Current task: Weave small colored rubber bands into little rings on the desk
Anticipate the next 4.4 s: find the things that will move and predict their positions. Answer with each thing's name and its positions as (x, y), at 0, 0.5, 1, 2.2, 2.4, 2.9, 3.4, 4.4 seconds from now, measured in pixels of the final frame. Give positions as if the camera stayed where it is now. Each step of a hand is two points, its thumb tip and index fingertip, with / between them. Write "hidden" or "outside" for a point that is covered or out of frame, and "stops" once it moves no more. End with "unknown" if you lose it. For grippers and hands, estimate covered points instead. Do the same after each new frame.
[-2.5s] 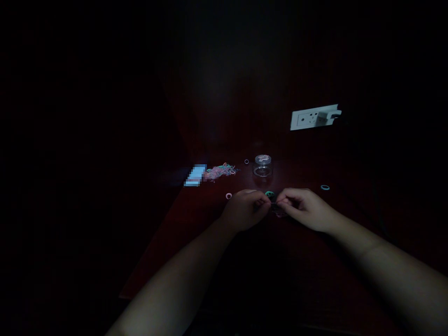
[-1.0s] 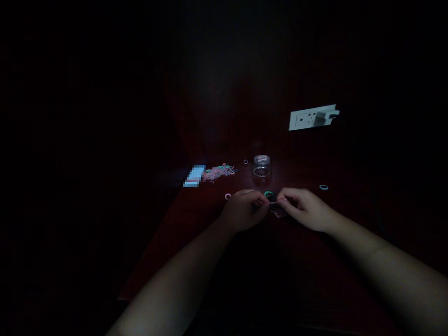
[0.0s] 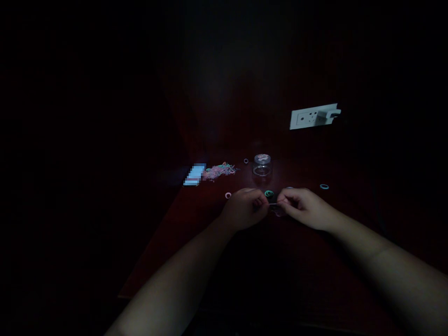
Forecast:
small pink rubber band: (273, 204) (280, 202) (282, 208) hidden hidden hidden hidden hidden
left hand: (266, 205)/(265, 207) (263, 205)/(262, 206) (264, 205)/(264, 207) (265, 207)/(265, 208) (266, 206)/(265, 207) (265, 205)/(264, 206) (259, 199)/(258, 202) (219, 183)/(216, 178)
right hand: (277, 205)/(281, 211) (287, 206)/(292, 210) (285, 208)/(287, 212) (281, 216)/(276, 209) (280, 215)/(277, 213) (279, 213)/(278, 214) (277, 213)/(280, 213) (305, 168)/(303, 184)

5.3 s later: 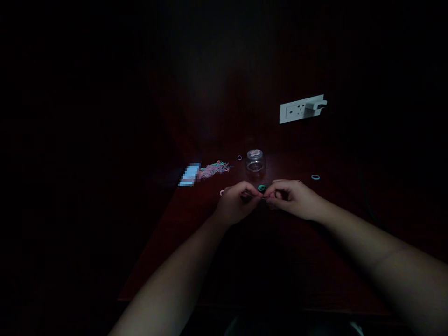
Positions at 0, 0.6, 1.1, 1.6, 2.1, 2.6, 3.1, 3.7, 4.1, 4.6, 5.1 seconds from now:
left hand: (261, 198)/(258, 197) (260, 199)/(261, 196) (259, 197)/(263, 197) (259, 197)/(262, 193) (261, 199)/(260, 195) (263, 200)/(261, 195) (268, 204)/(267, 198) (265, 200)/(266, 199) (263, 200)/(262, 201) stops

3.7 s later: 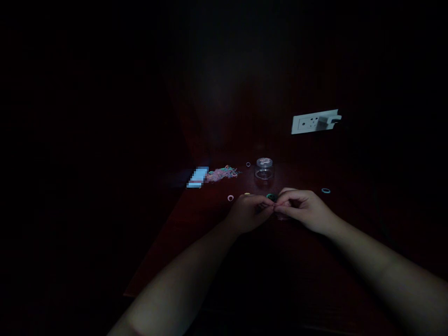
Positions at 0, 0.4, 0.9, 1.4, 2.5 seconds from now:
right hand: (275, 209)/(277, 211) (277, 209)/(276, 212) (274, 209)/(280, 214) (275, 208)/(280, 215) (277, 210)/(287, 215)

